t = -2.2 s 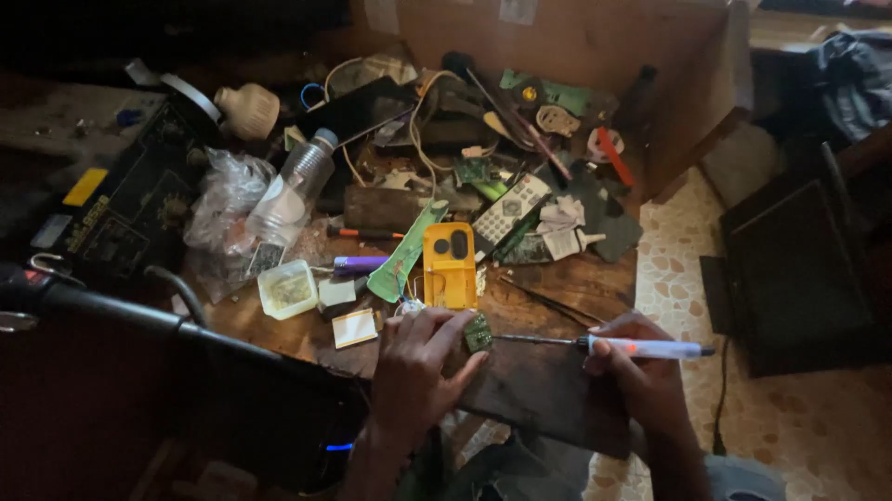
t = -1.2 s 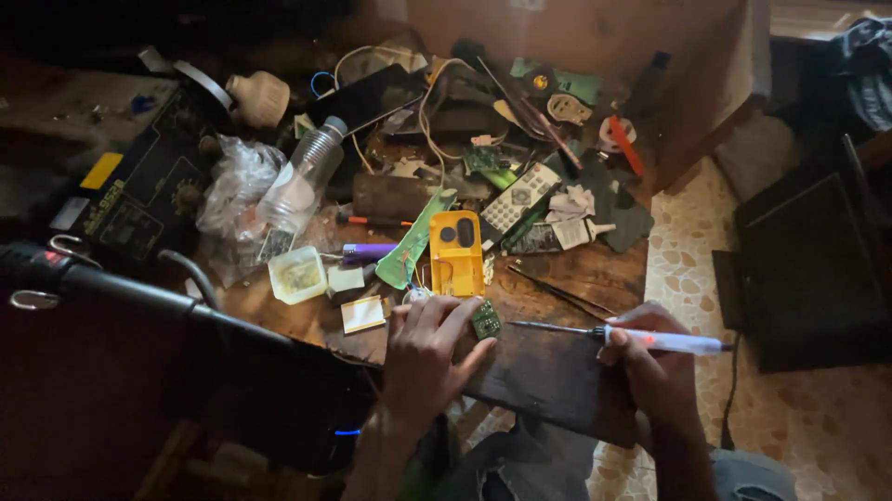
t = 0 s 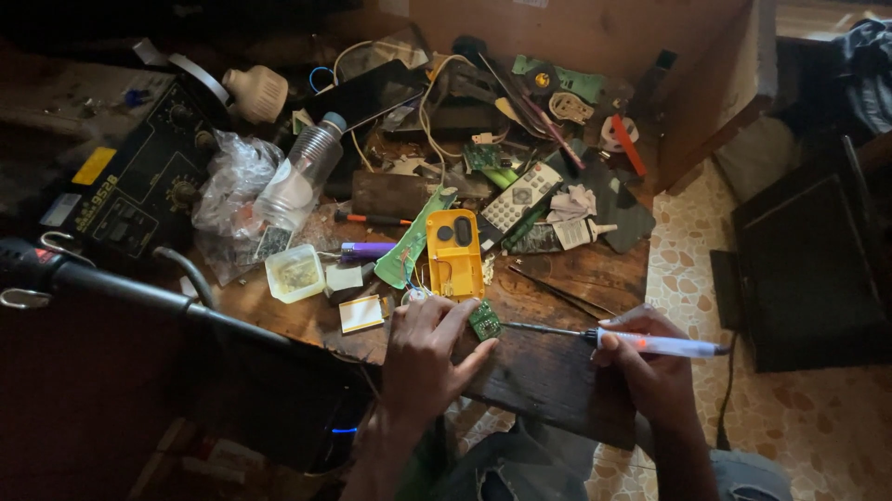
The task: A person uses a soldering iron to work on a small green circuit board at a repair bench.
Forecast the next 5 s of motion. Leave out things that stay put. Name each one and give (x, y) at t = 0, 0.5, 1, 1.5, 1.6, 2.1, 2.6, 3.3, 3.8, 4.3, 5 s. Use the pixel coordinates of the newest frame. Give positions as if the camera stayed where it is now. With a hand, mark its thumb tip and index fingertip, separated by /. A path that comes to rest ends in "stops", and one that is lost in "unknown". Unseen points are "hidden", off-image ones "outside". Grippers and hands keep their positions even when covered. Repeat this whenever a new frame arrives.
soldering iron with pale blue handle: (620, 341) (620, 342) (624, 341) (623, 342) (622, 341) (627, 338) (623, 363) (616, 354) (624, 352) (632, 292) (598, 274)
left hand: (493, 344)/(474, 300) (493, 345)/(475, 301) (492, 347)/(477, 298) (490, 344)/(481, 297) (490, 345)/(480, 297) (489, 342)/(483, 294) (494, 343)/(478, 299) (499, 343)/(477, 297) (495, 341)/(478, 299) (483, 340)/(478, 292) (474, 331)/(480, 283)
right hand: (603, 336)/(609, 332) (601, 337)/(607, 333) (607, 335)/(612, 333) (606, 336)/(611, 333) (606, 337)/(610, 332) (613, 330)/(616, 336) (606, 358)/(613, 350) (598, 349)/(604, 342) (610, 348)/(612, 342) (624, 291)/(621, 287) (586, 269)/(587, 278)

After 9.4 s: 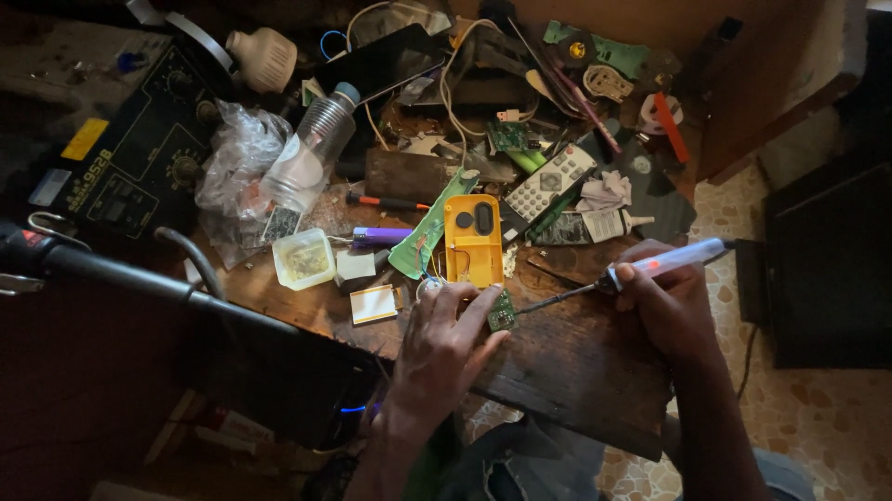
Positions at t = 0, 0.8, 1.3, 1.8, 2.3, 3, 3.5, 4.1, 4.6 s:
left hand: (500, 335)/(493, 284) (503, 335)/(490, 287) (505, 336)/(490, 285) (507, 336)/(488, 288) (511, 336)/(484, 297) (516, 335)/(478, 310) stops
right hand: (615, 265)/(616, 279) (617, 264)/(616, 273) (616, 265)/(617, 273) (618, 267)/(617, 280) (619, 268)/(619, 278) (616, 286)/(623, 281) stops

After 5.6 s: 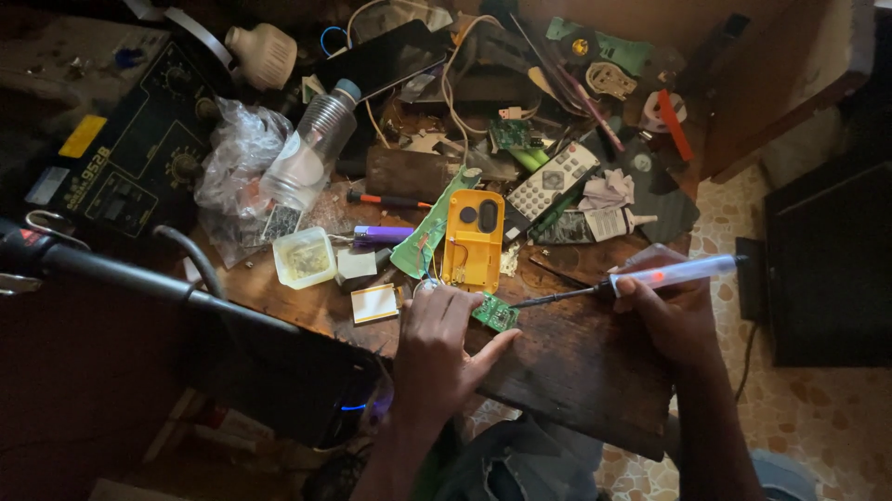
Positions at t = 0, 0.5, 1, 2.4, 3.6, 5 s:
left hand: (515, 330)/(478, 306) (507, 333)/(486, 298) (504, 331)/(493, 281) (505, 333)/(499, 283) stops

